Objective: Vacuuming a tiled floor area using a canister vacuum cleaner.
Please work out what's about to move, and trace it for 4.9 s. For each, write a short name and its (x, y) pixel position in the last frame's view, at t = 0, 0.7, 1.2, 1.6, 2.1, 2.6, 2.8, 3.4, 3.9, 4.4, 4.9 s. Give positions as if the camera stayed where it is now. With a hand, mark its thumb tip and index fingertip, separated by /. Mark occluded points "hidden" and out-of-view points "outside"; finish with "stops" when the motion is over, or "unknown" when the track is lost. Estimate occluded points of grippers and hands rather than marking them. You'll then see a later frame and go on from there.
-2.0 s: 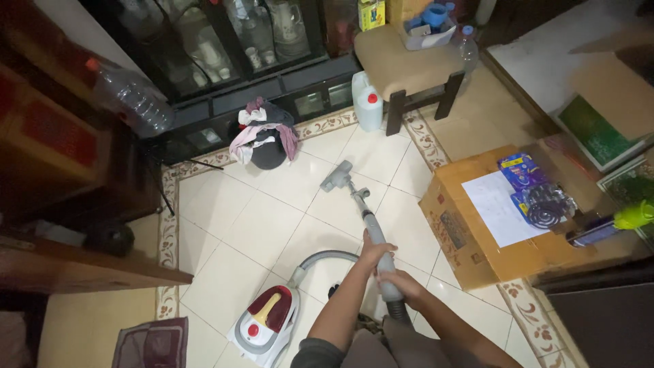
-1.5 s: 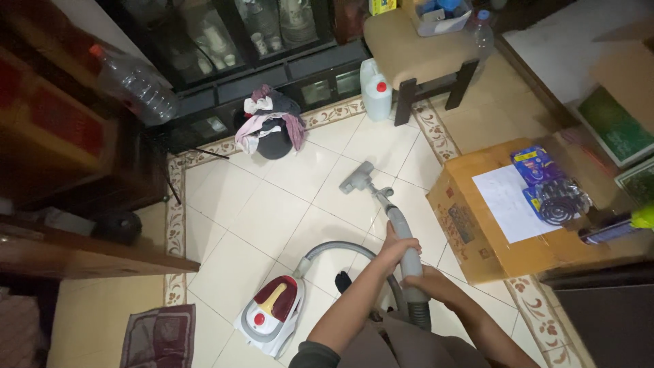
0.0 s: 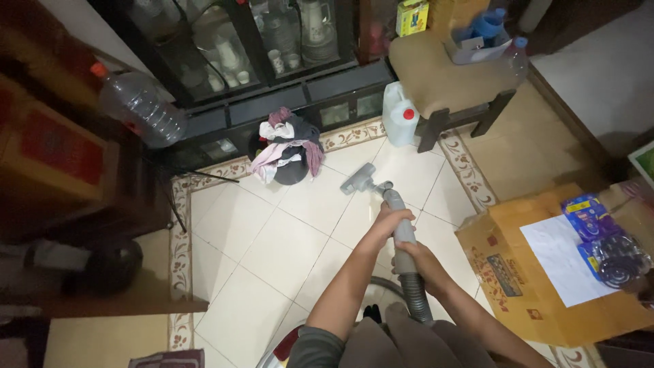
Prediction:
grey vacuum wand with floor nozzle and hose: (393, 201) (369, 185) (390, 199) (412, 201) (402, 207) (431, 207) (431, 205) (422, 203) (423, 194) (415, 193) (414, 200)
left hand: (412, 215)/(397, 202) (386, 199)/(362, 189) (412, 221)/(383, 202) (431, 221)/(410, 199) (419, 231)/(395, 206) (448, 232)/(428, 204) (446, 228)/(423, 200) (433, 228)/(412, 198) (434, 216)/(421, 187) (427, 214)/(410, 192) (424, 222)/(414, 205)
right hand: (400, 242)/(396, 247) (372, 221)/(371, 228) (398, 244)/(396, 249) (411, 249)/(408, 245) (402, 260)/(402, 261) (425, 256)/(425, 258) (420, 249)/(419, 250) (407, 248)/(408, 251) (404, 237)/(409, 238) (401, 244)/(408, 236) (398, 249)/(404, 244)

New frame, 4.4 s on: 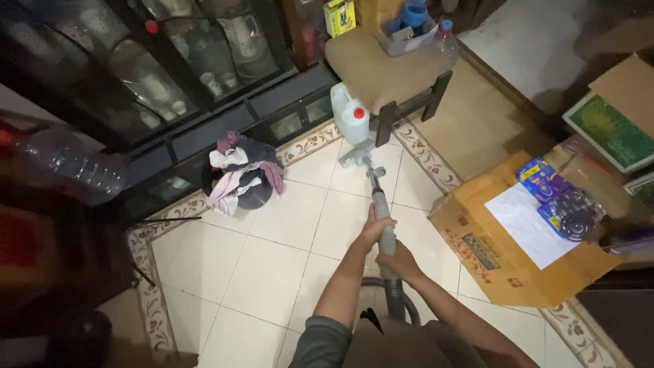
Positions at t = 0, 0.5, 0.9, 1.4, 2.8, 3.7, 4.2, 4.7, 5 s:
grey vacuum wand with floor nozzle and hose: (379, 201) (380, 208) (392, 212) (402, 232) (416, 263) (356, 240) (352, 236) (333, 226) (336, 228)
left hand: (395, 221)/(375, 200) (395, 228)/(382, 211) (409, 235)/(388, 213) (423, 253)/(396, 234) (443, 272)/(408, 263) (378, 254)/(357, 243) (370, 253)/(349, 235) (352, 242)/(335, 224) (359, 251)/(332, 234)
right hand: (377, 257)/(383, 246) (375, 263)/(381, 255) (386, 265)/(386, 264) (408, 293)/(403, 284) (468, 328)/(459, 324) (378, 299)/(381, 299) (355, 307)/(355, 301) (339, 291)/(341, 287) (348, 286)/(351, 282)

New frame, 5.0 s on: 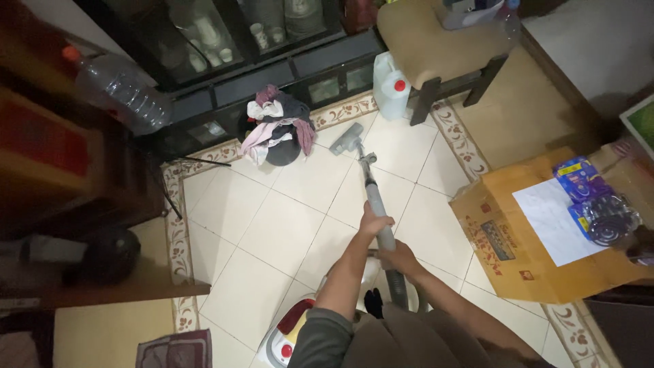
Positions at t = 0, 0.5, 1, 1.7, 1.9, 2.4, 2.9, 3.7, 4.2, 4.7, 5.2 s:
grey vacuum wand with floor nozzle and hose: (373, 193) (419, 200) (415, 192) (404, 211) (410, 205) (447, 209) (456, 205) (455, 204) (430, 197) (407, 204) (384, 201)
left hand: (392, 220)/(366, 199) (433, 228)/(412, 205) (430, 210)/(409, 192) (420, 222)/(417, 222) (426, 222)/(419, 220) (457, 236)/(432, 212) (480, 233)/(441, 208) (464, 232)/(438, 204) (446, 221)/(422, 195) (426, 226)/(405, 210) (406, 219)/(391, 213)
right hand: (378, 249)/(380, 247) (405, 256)/(407, 253) (411, 262)/(411, 259) (435, 282)/(436, 279) (424, 279)/(421, 283) (439, 265)/(419, 264) (451, 264)/(450, 264) (442, 252)/(437, 256) (421, 259)/(433, 249) (414, 279)/(418, 257) (402, 275)/(403, 261)

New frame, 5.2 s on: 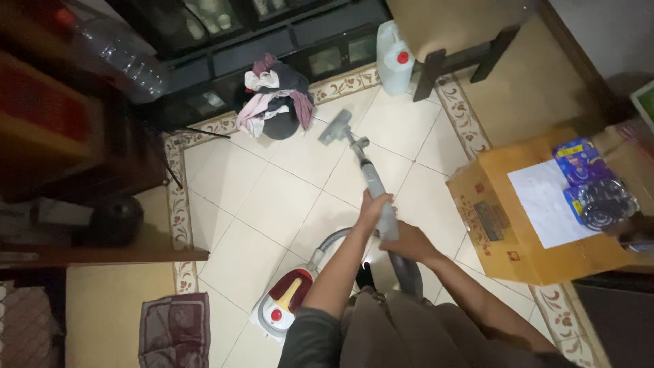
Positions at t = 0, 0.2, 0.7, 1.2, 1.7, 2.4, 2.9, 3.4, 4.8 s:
grey vacuum wand with floor nozzle and hose: (371, 175) (374, 176) (347, 170) (384, 198) (462, 235) (431, 226) (497, 239) (460, 227) (354, 216)
left hand: (392, 194)/(378, 188) (400, 194)/(393, 190) (365, 185)/(343, 175) (410, 216)/(379, 200) (492, 252)/(457, 226) (454, 246)/(420, 225) (520, 264)/(505, 238) (479, 255)/(444, 230) (383, 221)/(346, 212)
right hand: (382, 248)/(386, 235) (394, 250)/(402, 239) (358, 229)/(356, 223) (403, 265)/(398, 259) (485, 314)/(479, 303) (435, 293)/(431, 287) (494, 319)/(491, 297) (466, 304)/(462, 298) (388, 273)/(385, 271)

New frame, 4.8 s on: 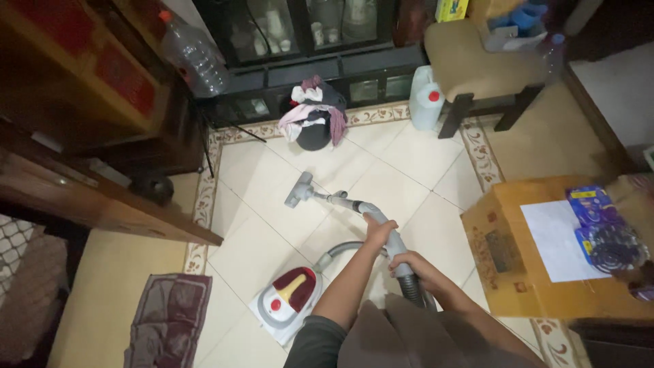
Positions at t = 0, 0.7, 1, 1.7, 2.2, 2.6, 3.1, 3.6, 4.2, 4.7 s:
grey vacuum wand with floor nozzle and hose: (370, 212) (290, 197) (289, 201) (343, 208) (345, 209) (332, 207) (292, 189) (255, 180) (252, 176) (240, 171)
left hand: (395, 222)/(362, 211) (314, 206)/(293, 196) (314, 213)/(290, 204) (368, 220)/(349, 208) (369, 219)/(350, 208) (354, 219)/(336, 207) (311, 201)/(294, 191) (272, 189)/(253, 187) (271, 178)/(258, 176) (259, 170)/(249, 166)
right hand: (393, 263)/(390, 264) (305, 243)/(307, 240) (307, 247)/(307, 244) (364, 262)/(367, 257) (366, 263)/(368, 259) (353, 262)/(354, 258) (300, 236)/(304, 233) (260, 222)/(263, 225) (264, 216)/(273, 209) (251, 207)/(259, 204)

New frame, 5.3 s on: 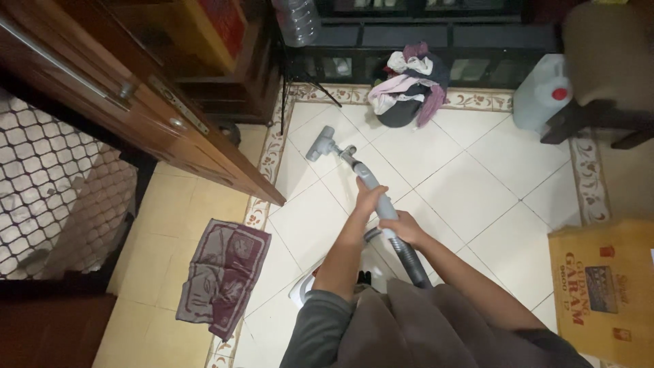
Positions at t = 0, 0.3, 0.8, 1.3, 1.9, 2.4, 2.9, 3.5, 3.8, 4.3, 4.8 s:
grey vacuum wand with floor nozzle and hose: (364, 174) (393, 179) (427, 169) (389, 162) (377, 174) (426, 195) (499, 221) (581, 265) (559, 250) (509, 217) (500, 197)
left hand: (386, 187)/(357, 175) (421, 194)/(385, 181) (453, 184)/(423, 167) (410, 181)/(385, 158) (398, 192)/(369, 172) (450, 219)/(418, 191) (519, 253)/(487, 212) (597, 301)/(577, 255) (568, 281)/(544, 240) (509, 245)/(494, 210) (501, 224)/(493, 199)
right hand: (379, 224)/(381, 223) (414, 233)/(413, 232) (437, 220)/(435, 221) (392, 210)/(394, 211) (384, 229)/(386, 225) (430, 254)/(433, 253) (482, 284)/(487, 283) (539, 318)/(542, 317) (525, 306)/(527, 304) (470, 268)/(473, 261) (457, 237)/(452, 238)

